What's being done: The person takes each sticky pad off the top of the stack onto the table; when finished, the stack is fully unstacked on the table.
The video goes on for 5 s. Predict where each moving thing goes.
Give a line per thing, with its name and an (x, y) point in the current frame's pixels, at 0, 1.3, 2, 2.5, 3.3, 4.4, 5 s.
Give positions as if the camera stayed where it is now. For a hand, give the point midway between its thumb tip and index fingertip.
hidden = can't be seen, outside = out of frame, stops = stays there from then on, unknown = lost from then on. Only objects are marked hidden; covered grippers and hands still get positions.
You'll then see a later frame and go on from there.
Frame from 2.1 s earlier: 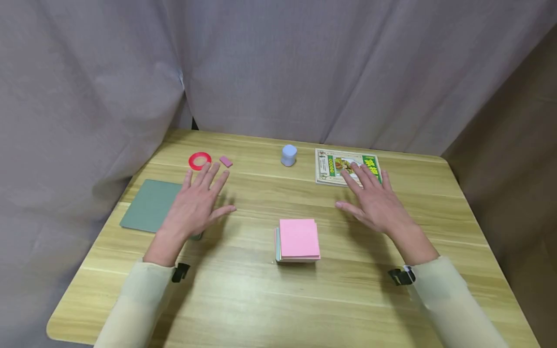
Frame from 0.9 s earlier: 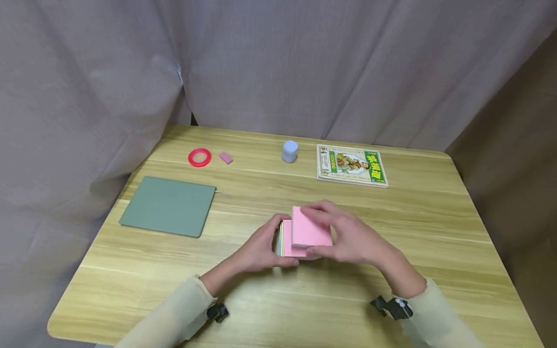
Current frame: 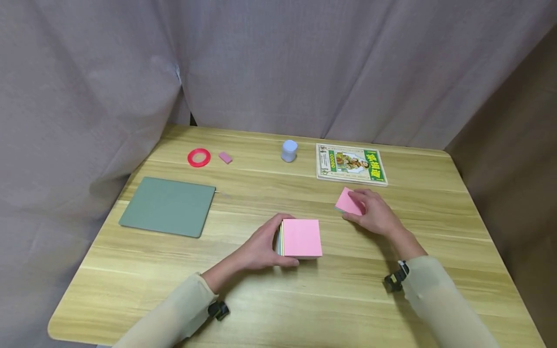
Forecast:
pink sticky pad: (302, 238) (302, 237) (386, 213) stops
yellow sticky pad: hidden (295, 235) (295, 235) (295, 235) (295, 235) (316, 195) (316, 193)
right hand: (355, 203) (302, 238) (386, 209) (385, 213) (310, 233) (320, 195) (319, 195)

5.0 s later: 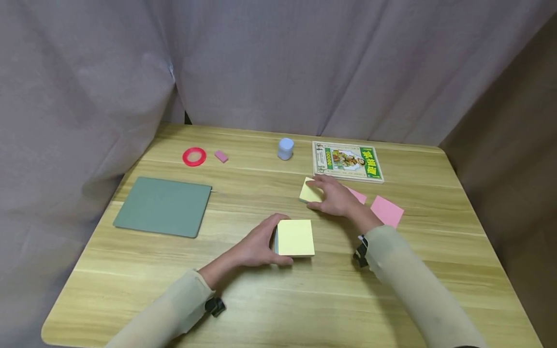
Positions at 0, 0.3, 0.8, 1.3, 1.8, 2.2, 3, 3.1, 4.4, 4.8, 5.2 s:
yellow sticky pad: (296, 238) (296, 238) (296, 237) (317, 224) (403, 189) (404, 193) stops
blue sticky pad: hidden hidden hidden (295, 238) (295, 238) (295, 238) (295, 238) (295, 238) (413, 233) stops
right hand: (316, 193) (315, 192) (296, 238) (320, 224) (411, 186) (409, 192) (360, 192) (330, 208) (411, 231) stops

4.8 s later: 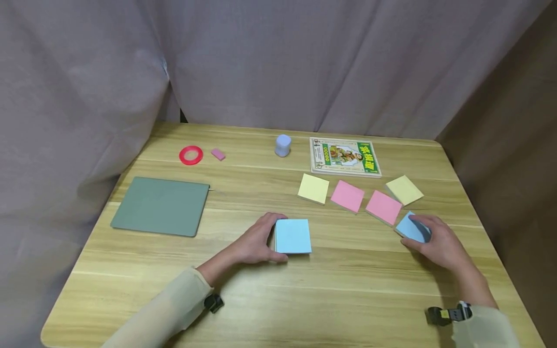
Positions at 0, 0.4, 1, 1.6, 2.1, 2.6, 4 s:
blue sticky pad: (293, 236) (293, 236) (293, 236) (293, 236) (316, 229) (340, 230) (345, 226)
right hand: (413, 227) (413, 225) (333, 228) (293, 240) (316, 232) (341, 232) (294, 242)

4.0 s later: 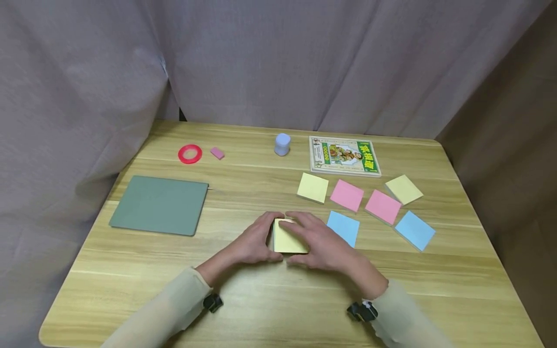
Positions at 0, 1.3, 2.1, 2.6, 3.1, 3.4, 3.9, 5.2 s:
yellow sticky pad: (291, 236) (375, 239) (380, 237) stops
green sticky pad: hidden (290, 235) (290, 235) (290, 235) (291, 235) (306, 228) (290, 183) (280, 178)
right hand: (293, 242) (378, 239) (368, 234) (299, 241) (295, 239) (309, 232) (294, 187) (295, 204)

